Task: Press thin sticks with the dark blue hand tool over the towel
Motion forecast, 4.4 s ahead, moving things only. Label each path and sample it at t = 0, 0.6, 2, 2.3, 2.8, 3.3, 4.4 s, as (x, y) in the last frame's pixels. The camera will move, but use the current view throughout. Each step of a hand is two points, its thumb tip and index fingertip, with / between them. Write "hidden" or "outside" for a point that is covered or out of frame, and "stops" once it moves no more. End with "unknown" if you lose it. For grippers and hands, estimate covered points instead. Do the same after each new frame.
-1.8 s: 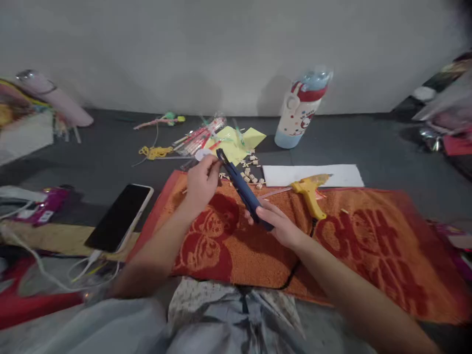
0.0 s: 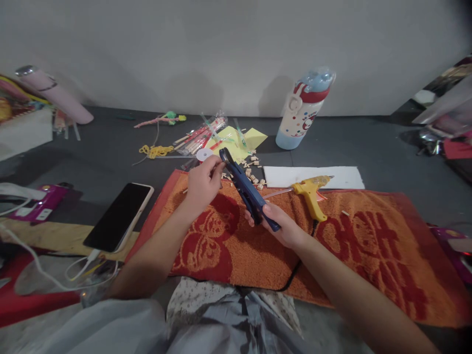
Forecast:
dark blue hand cutter: (247, 189) (244, 190) (242, 189) (244, 186) (245, 179) (242, 178) (239, 179)
left hand: (224, 163)/(223, 171) (223, 164)/(223, 169) (222, 163)/(221, 171) (225, 163)/(225, 172) (260, 196)/(251, 190) (258, 191)/(248, 188) (255, 190)/(246, 190)
right hand: (263, 207)/(251, 215) (256, 210)/(251, 215) (251, 210)/(248, 211) (253, 206)/(249, 214) (249, 205)/(242, 196) (246, 204)/(237, 194) (242, 203)/(237, 197)

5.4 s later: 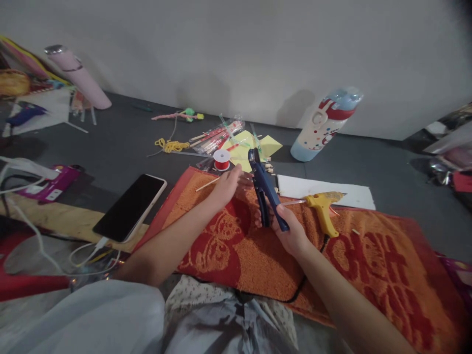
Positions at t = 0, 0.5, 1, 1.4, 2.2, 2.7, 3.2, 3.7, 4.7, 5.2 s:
dark blue hand cutter: (265, 187) (258, 194) (256, 195) (255, 197) (258, 197) (263, 194) (259, 197) (258, 199) stops
left hand: (243, 160)/(250, 177) (245, 159)/(243, 170) (239, 165)/(239, 169) (245, 158)/(240, 170) (244, 159)/(239, 167) (243, 168)/(240, 172) (244, 167)/(240, 177) stops
right hand: (277, 205)/(254, 207) (268, 216)/(256, 216) (267, 218)/(255, 222) (267, 219)/(254, 222) (274, 222)/(254, 223) (273, 220)/(256, 212) (269, 223)/(252, 208) (268, 222)/(251, 206) (262, 224)/(251, 204) (261, 224)/(251, 206)

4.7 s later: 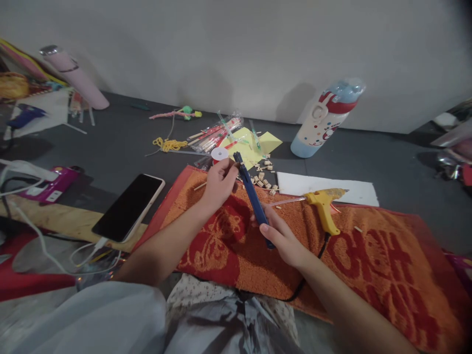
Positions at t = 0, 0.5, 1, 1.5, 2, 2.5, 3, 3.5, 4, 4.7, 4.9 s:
dark blue hand cutter: (253, 198) (253, 197) (257, 195) (259, 196) (263, 192) (263, 191) (282, 176) (302, 180) (304, 180) (280, 189) (274, 192)
left hand: (241, 163)/(234, 175) (239, 165)/(235, 175) (241, 162)/(237, 173) (245, 164)/(238, 167) (234, 158)/(231, 165) (239, 165)/(241, 161) (239, 171)/(242, 170) (247, 170)/(248, 171) (253, 169)/(249, 172) (238, 166)/(234, 173) (239, 167)/(235, 174)
right hand: (259, 224)/(249, 202) (259, 223)/(250, 205) (270, 219)/(253, 215) (275, 219)/(255, 221) (282, 213)/(254, 211) (279, 212)/(257, 215) (305, 198)/(268, 200) (329, 182)/(292, 193) (328, 180)/(293, 191) (297, 199)/(275, 210) (290, 207)/(270, 214)

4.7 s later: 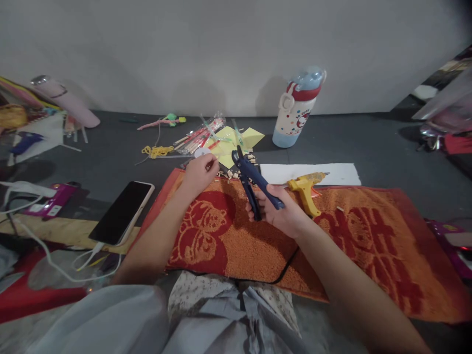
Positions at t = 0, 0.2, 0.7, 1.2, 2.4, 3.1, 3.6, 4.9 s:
dark blue hand cutter: (252, 179) (245, 182) (239, 186) (236, 188) (237, 188) (234, 187) (241, 180) (237, 178)
left hand: (217, 163)/(214, 170) (217, 164)/(215, 171) (217, 168)/(219, 169) (214, 167)/(217, 167) (217, 166)/(219, 169) (216, 165)/(219, 167) (244, 180)/(242, 190) (251, 193)/(244, 186)
right hand: (266, 186)/(252, 199) (258, 193)/(246, 204) (252, 201)/(246, 212) (247, 204)/(244, 211) (247, 206)/(242, 213) (244, 207)/(243, 213) (245, 198)/(239, 201) (241, 202)/(238, 197)

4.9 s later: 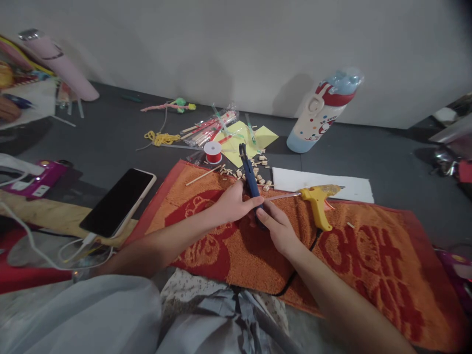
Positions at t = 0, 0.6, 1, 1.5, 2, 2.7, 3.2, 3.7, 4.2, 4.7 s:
dark blue hand cutter: (251, 180) (260, 184) (253, 190) (249, 195) (248, 195) (251, 192) (267, 179) stops
left hand: (263, 198)/(255, 189) (245, 167)/(242, 176) (233, 155)/(227, 165) (233, 155)/(228, 170) unknown
right hand: (255, 209)/(248, 201) (269, 201)/(259, 212) (265, 210)/(251, 218) (262, 216)/(249, 220) (259, 213)/(250, 222) (267, 211)/(250, 219) (281, 198)/(262, 201) (285, 192)/(267, 198) (286, 191)/(267, 201) (282, 193)/(269, 203)

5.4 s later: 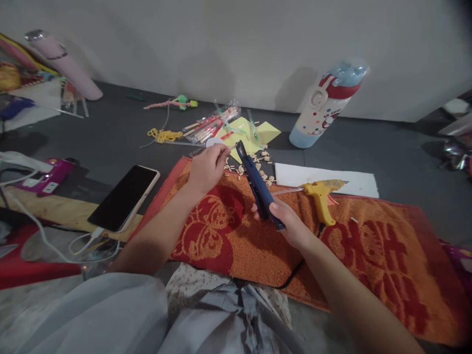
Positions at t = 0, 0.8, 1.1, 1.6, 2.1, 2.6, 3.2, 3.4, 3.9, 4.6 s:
dark blue hand cutter: (258, 185) (255, 187) (253, 186) (251, 185) (256, 177) (252, 177) (256, 177) (258, 179) (254, 185) (255, 185)
left hand: (228, 151)/(228, 155) (231, 157)/(228, 160) (231, 159)/(229, 160) (231, 158)/(228, 158) (265, 177)/(254, 184) (272, 185)/(257, 187) (265, 177)/(257, 186) (241, 159)/(239, 165) (236, 152)/(234, 160) (231, 153)/(233, 158)

